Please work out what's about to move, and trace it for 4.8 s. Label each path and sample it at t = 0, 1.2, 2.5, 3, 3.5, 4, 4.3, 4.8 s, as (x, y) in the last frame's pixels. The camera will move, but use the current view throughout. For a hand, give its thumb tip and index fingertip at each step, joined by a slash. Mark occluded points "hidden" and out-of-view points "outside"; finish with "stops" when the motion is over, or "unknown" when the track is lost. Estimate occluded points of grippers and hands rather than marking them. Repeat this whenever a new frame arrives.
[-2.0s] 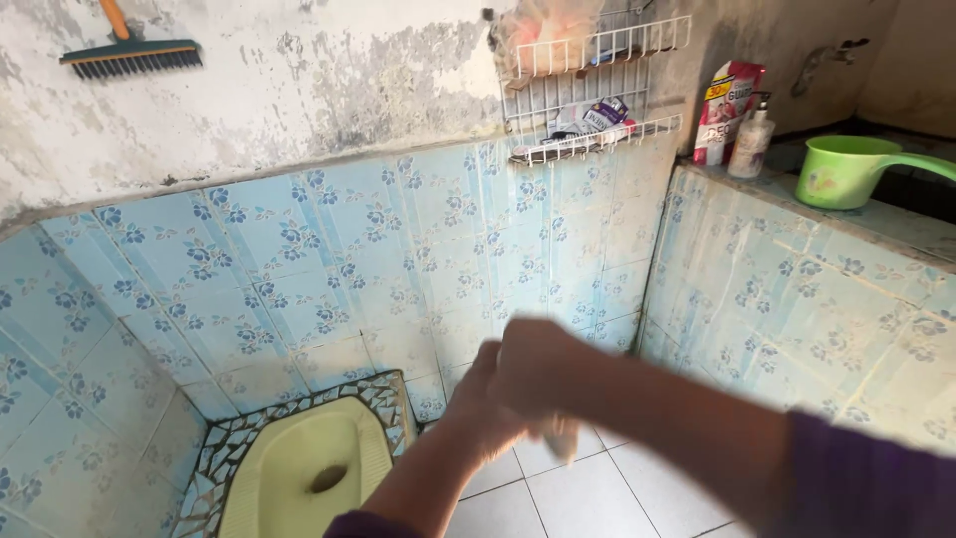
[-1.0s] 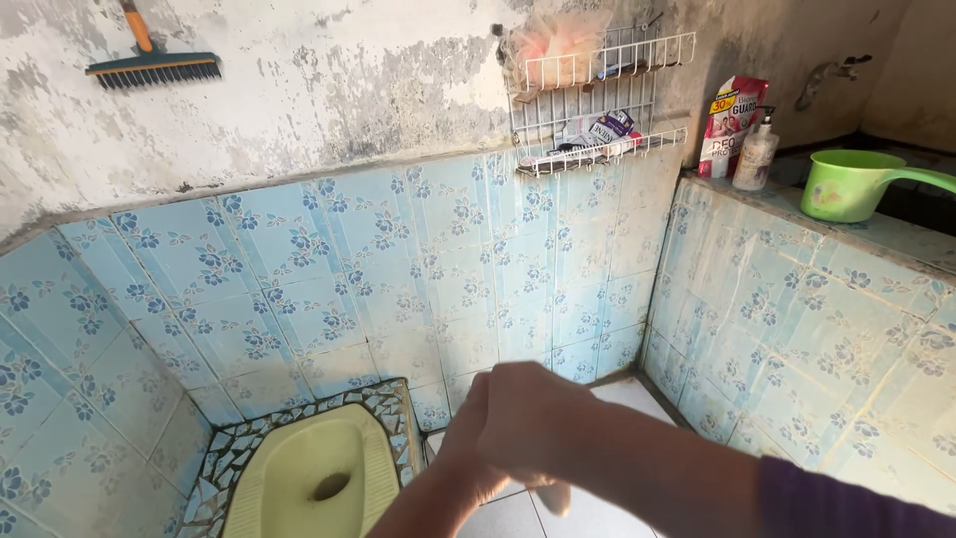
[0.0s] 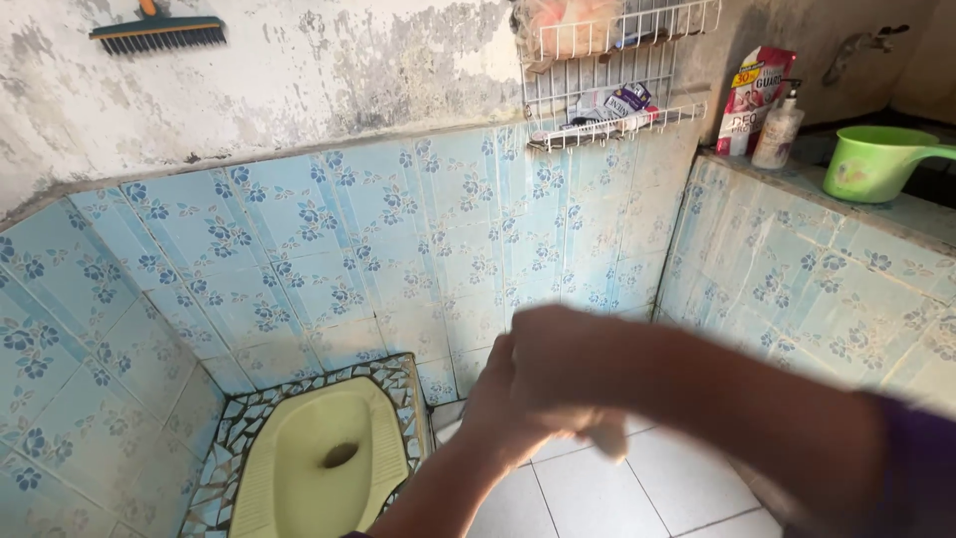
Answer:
white flat mop with metal handle: (602, 436) (627, 372) (555, 437) (603, 420) (582, 418) (592, 449) (585, 419) (555, 425)
left hand: (597, 434)/(536, 334) (621, 369)/(567, 323) (562, 401)/(544, 349) (596, 371)/(547, 318) (592, 397)/(552, 344) (588, 415)/(543, 345) (588, 392)/(537, 322) (553, 374)/(530, 323)
right hand: (545, 431)/(531, 406) (552, 330)/(537, 304) (515, 428)/(504, 406) (547, 373)/(534, 352) (528, 412)/(515, 394) (550, 412)/(536, 394) (544, 406)/(533, 390) (522, 390)/(512, 377)

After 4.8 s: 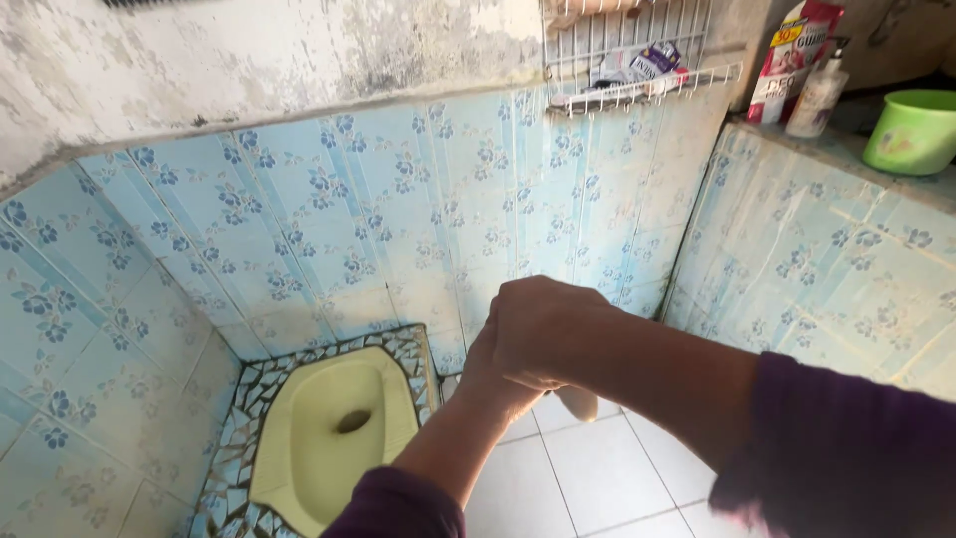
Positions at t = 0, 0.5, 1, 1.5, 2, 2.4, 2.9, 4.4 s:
white flat mop with metal handle: (575, 402) (579, 329) (521, 324) (519, 290) (513, 289) (499, 283) (503, 325) (511, 358)
left hand: (573, 350)/(549, 296) (589, 279)/(545, 234) (564, 292)/(555, 252) (579, 212)/(549, 168) (562, 236)/(544, 211) (541, 219)/(525, 207) (545, 289)/(533, 257) (528, 332)/(516, 306)
right hand: (543, 365)/(532, 352) (561, 278)/(548, 268) (538, 298)/(528, 291) (526, 216)/(540, 215) (540, 234)/(539, 241) (488, 187)/(510, 202) (481, 246)/(502, 271) (475, 316)/(496, 316)

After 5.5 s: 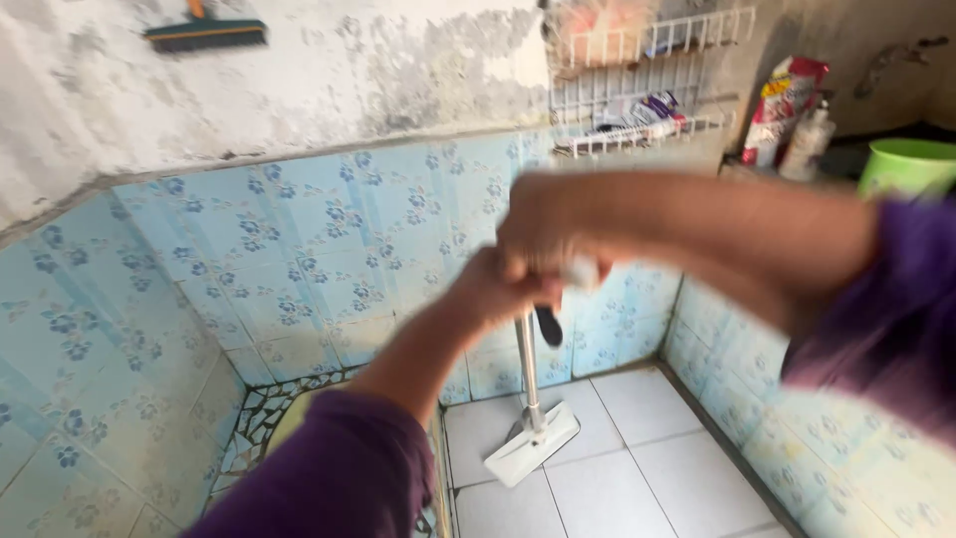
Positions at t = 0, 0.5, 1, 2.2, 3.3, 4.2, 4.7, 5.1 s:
white flat mop with metal handle: (524, 332) (534, 343) (544, 334) (531, 326) (533, 369) (548, 375) (548, 349) (555, 398)
left hand: (565, 291)/(556, 280) (559, 302)/(550, 289) (573, 295)/(582, 282) (561, 287)/(565, 267) (569, 354)/(572, 322) (588, 360)/(589, 315) (588, 310)/(585, 283) (591, 378)/(586, 348)
right hand: (507, 270)/(528, 269) (514, 287)/(532, 285) (531, 260)/(549, 269) (527, 266)/(531, 263) (528, 352)/(534, 337) (550, 356)/(553, 351) (576, 296)/(565, 290) (565, 361)/(559, 332)

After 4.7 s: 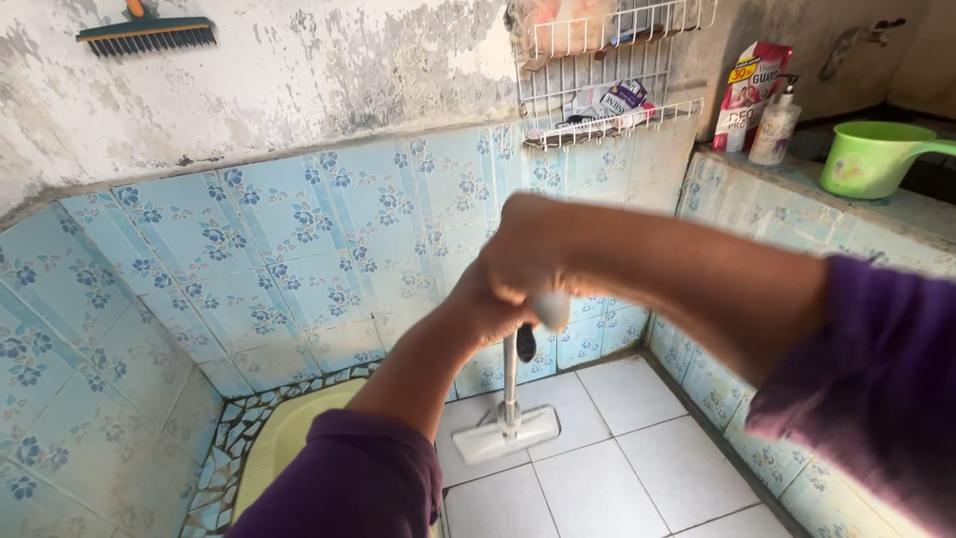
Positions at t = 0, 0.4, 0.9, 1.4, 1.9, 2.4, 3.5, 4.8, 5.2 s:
white flat mop with metal handle: (509, 356) (516, 408) (475, 379) (489, 379) (533, 404) (505, 364) (527, 404) (516, 373) (532, 382)
left hand: (549, 313)/(546, 285) (555, 384)/(551, 352) (505, 356)/(504, 317) (529, 356)/(533, 328) (548, 379)/(543, 346) (565, 336)/(551, 292) (547, 371)/(538, 335) (580, 348)/(574, 333) (568, 357)/(557, 326)
right hand: (535, 301)/(525, 293) (518, 372)/(516, 340) (463, 337)/(464, 313) (492, 322)/(492, 302) (499, 376)/(503, 356) unknown

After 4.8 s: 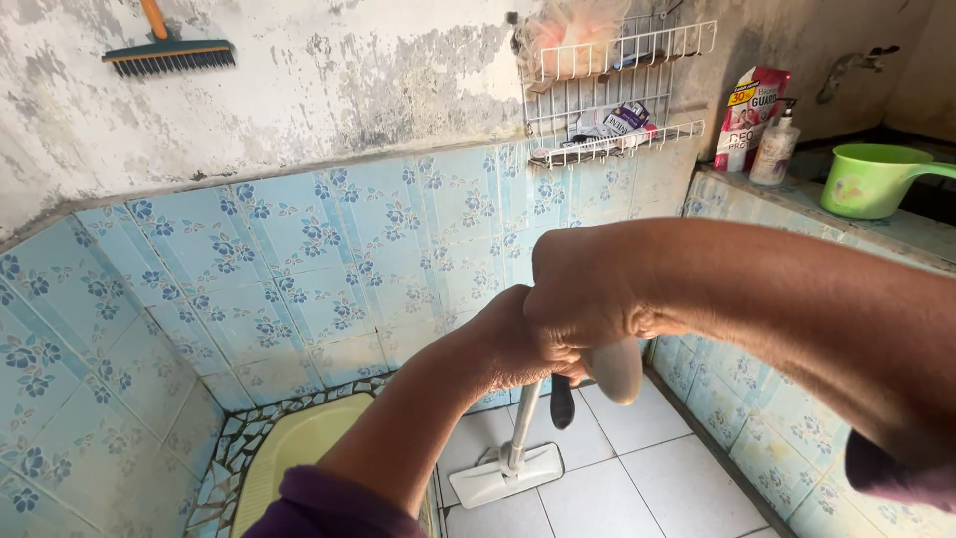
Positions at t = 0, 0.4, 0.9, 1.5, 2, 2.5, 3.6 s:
white flat mop with metal handle: (529, 398) (543, 406) (521, 431) (541, 476) (528, 428) (584, 473) (663, 477)
left hand: (591, 373)/(584, 357) (578, 381)/(566, 349) (580, 404)/(569, 359) (557, 431)/(545, 396) (552, 395)/(536, 345) (617, 438)/(598, 374) (712, 451)/(650, 380)
right hand: (579, 357)/(580, 344) (534, 385)/(537, 365) (567, 368)/(561, 355) (513, 455)/(514, 425) (531, 392)/(531, 382) (553, 424)/(545, 398) (683, 422)/(656, 415)

